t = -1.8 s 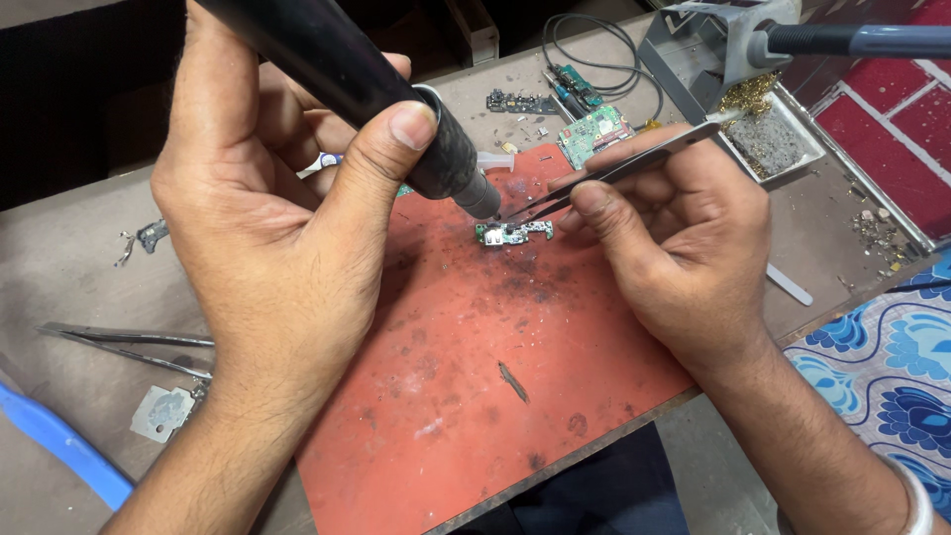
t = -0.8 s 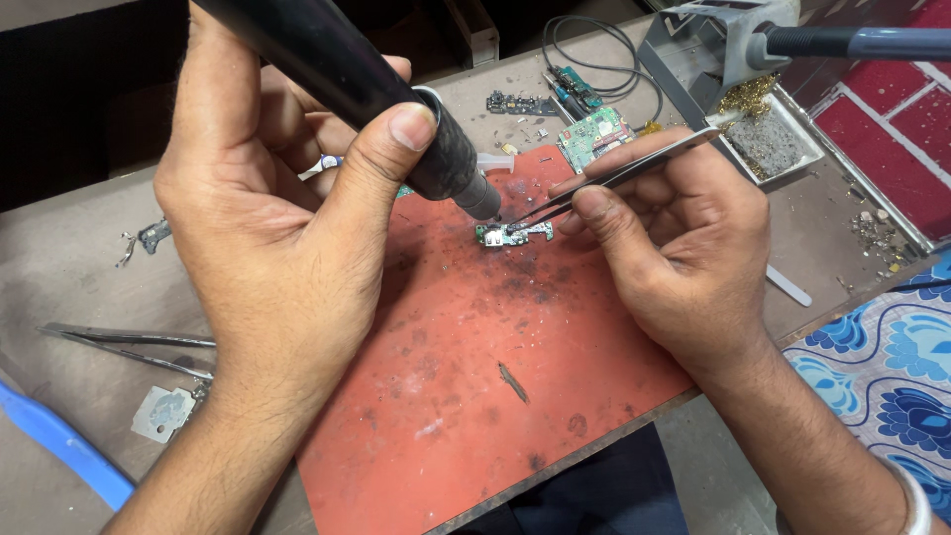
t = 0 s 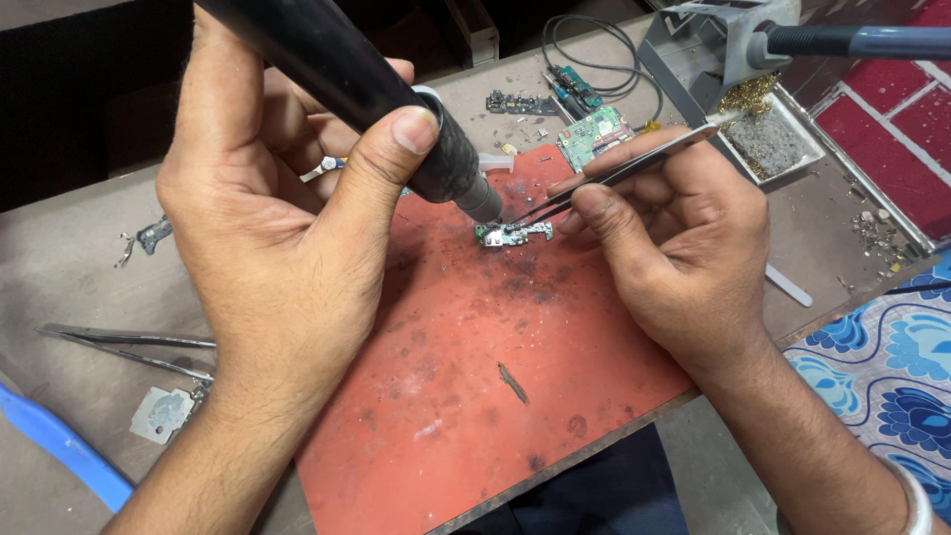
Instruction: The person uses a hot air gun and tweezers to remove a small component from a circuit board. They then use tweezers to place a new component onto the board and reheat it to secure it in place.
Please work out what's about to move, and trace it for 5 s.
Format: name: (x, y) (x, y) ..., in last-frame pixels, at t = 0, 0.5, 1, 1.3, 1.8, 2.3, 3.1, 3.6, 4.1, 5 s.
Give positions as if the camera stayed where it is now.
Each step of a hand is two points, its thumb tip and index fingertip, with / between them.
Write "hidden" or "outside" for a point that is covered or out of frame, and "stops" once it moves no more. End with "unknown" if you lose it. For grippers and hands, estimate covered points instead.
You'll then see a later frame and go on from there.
left hand: (420, 111)/outside (423, 107)/outside (411, 108)/outside (415, 101)/outside (417, 103)/outside (429, 89)/outside (437, 97)/outside (438, 105)/outside (433, 105)/outside (435, 95)/outside

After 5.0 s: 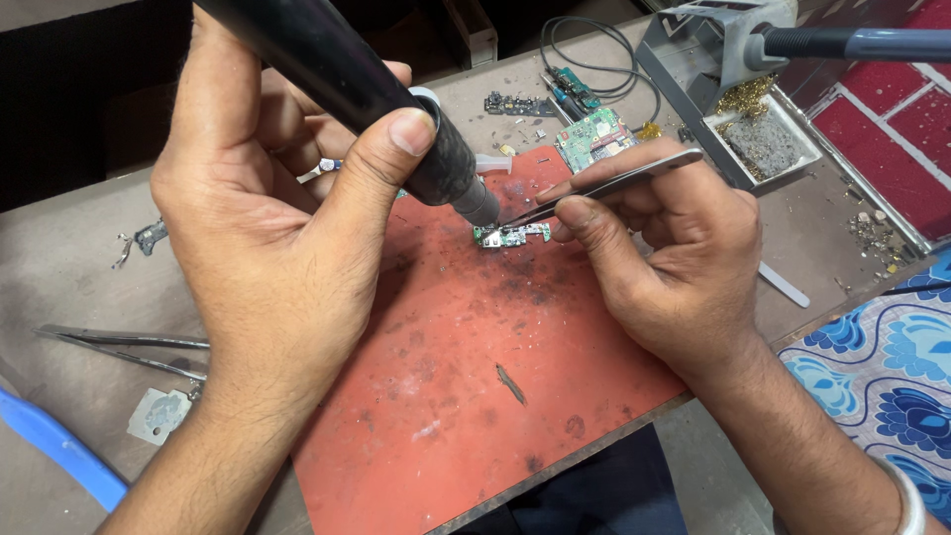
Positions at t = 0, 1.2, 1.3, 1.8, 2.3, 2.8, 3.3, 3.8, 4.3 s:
straight metal tweezers: (602, 186) (622, 176) (622, 176) (615, 178) stops
left hand: (427, 101)/outside (426, 115)/outside (419, 118)/outside (423, 116)/outside (417, 124)/outside (424, 120)/outside (420, 131)/outside (431, 112)/outside (433, 116)/outside
right hand: (569, 200)/(582, 182) (587, 187)/(601, 169) (588, 188)/(601, 169) (583, 191)/(595, 176) (582, 194)/(593, 175) (578, 195)/(591, 178) stops

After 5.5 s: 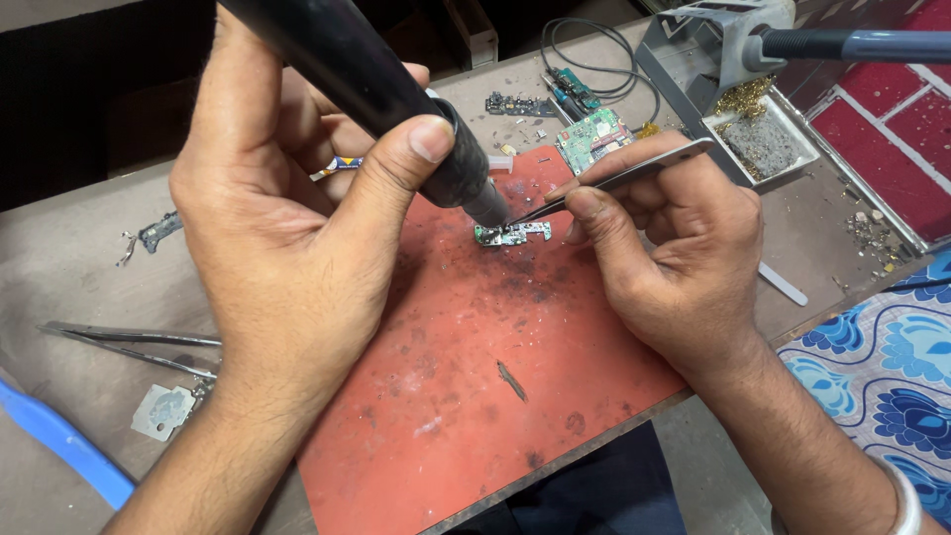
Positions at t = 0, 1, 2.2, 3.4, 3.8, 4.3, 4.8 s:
left hand: (427, 136)/outside (438, 106)/outside (434, 134)/outside stops

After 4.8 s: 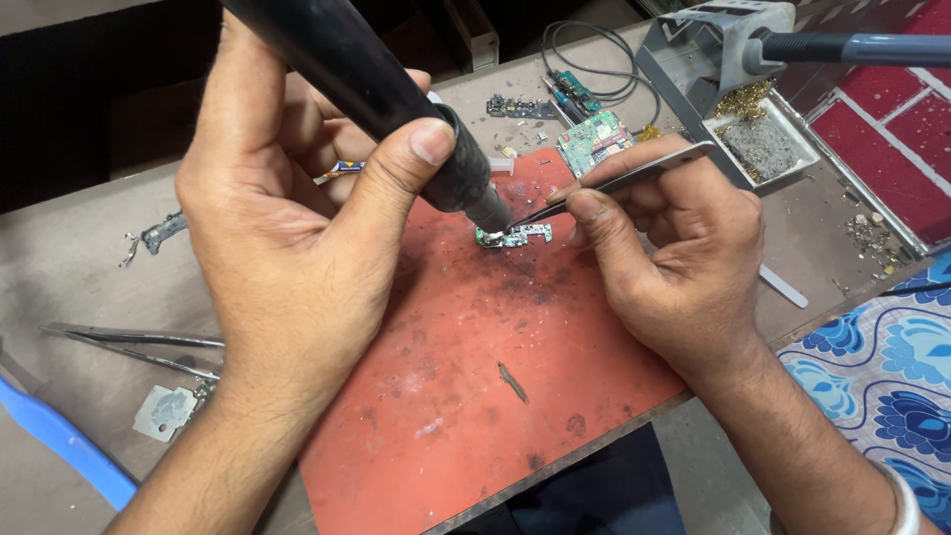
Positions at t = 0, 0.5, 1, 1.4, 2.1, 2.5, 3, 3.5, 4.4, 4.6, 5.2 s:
black hot air gun: (373, 91) (369, 88) (360, 86) (349, 78) (315, 67) (311, 67) (295, 75) (274, 60) (359, 96) (346, 89) (347, 86)
straight metal tweezers: (612, 183) (612, 182) (612, 183) (673, 159) (763, 132) (748, 137) (712, 151) (696, 154) (730, 134) (748, 128) (699, 145)
left hand: (436, 129)/outside (432, 136)/outside (424, 121)/outside (418, 100)/outside (397, 99)/outside (408, 92)/outside (399, 99)/outside (373, 91)/(246, 4) (409, 120)/outside (397, 110)/outside (405, 112)/(300, 5)
right hand: (580, 192)/(596, 176) (581, 195)/(596, 176) (580, 196)/(596, 176) (633, 165)/(660, 152) (723, 123)/(755, 120) (710, 128)/(736, 124) (674, 147)/(697, 134) (657, 155)/(680, 136) (708, 125)/(725, 127) (731, 127)/(734, 126) (672, 136)/(683, 138)

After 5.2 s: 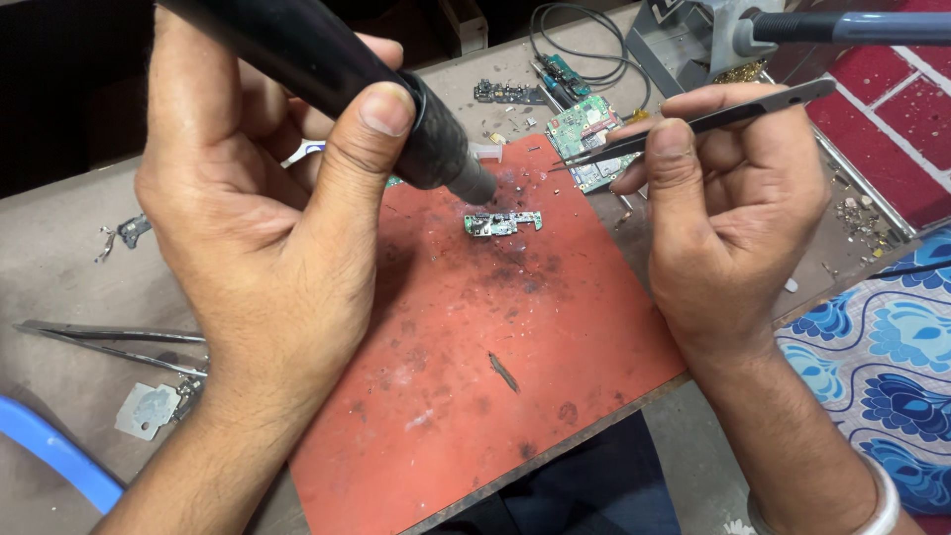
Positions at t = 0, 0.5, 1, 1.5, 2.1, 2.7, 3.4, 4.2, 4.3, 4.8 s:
black hot air gun: (327, 68) (345, 79) (318, 66) (338, 69) (311, 61) (310, 59) (278, 41) (219, 6) (218, 1) outside
straight metal tweezers: (692, 128) (689, 130) (672, 132) (637, 141) (628, 147) (624, 154) (646, 146) (643, 143) (640, 142) (558, 125)
small narrow green circuit board: (502, 223) (502, 223) (502, 223) (502, 223) (502, 223) (502, 223) (514, 216) (511, 205) (510, 202) (458, 209)
left hand: (388, 95)/outside (409, 103)/outside (392, 87)/outside (409, 97)/outside (380, 77)/outside (374, 75)/outside (357, 62)/outside (287, 41)/outside (282, 31)/outside (166, 11)/outside
right hand: (665, 119)/(676, 122) (665, 121)/(674, 120) (648, 132)/(659, 110) (614, 150)/(633, 92) (600, 156)/(616, 101) (597, 167)/(606, 132) (619, 151)/(626, 140) (620, 150)/(627, 140) (617, 149)/(624, 139) (549, 140)/(554, 132)

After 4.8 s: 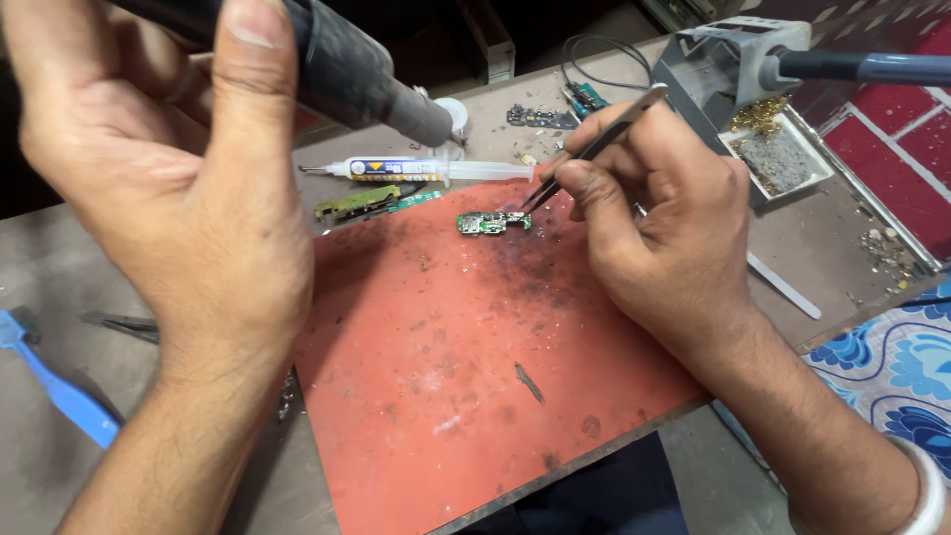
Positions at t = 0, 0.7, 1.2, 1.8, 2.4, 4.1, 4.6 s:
black hot air gun: (208, 15) (232, 34) (259, 40) (311, 63) (392, 74) hidden hidden
straight metal tweezers: (591, 149) (376, 167) (382, 181) (709, 150) (768, 143) hidden hidden
small narrow green circuit board: (493, 223) (321, 241) (315, 246) hidden hidden (35, 268) (35, 268)
left hand: (259, 42)/(194, 15) (155, 14)/(99, 14) (187, 24)/(124, 19) (370, 67)/outside (454, 97)/outside unknown
right hand: (582, 162)/(587, 154) (365, 182)/(371, 171) (372, 201)/(369, 182) (674, 146)/(687, 126) (733, 138)/(749, 124) unknown

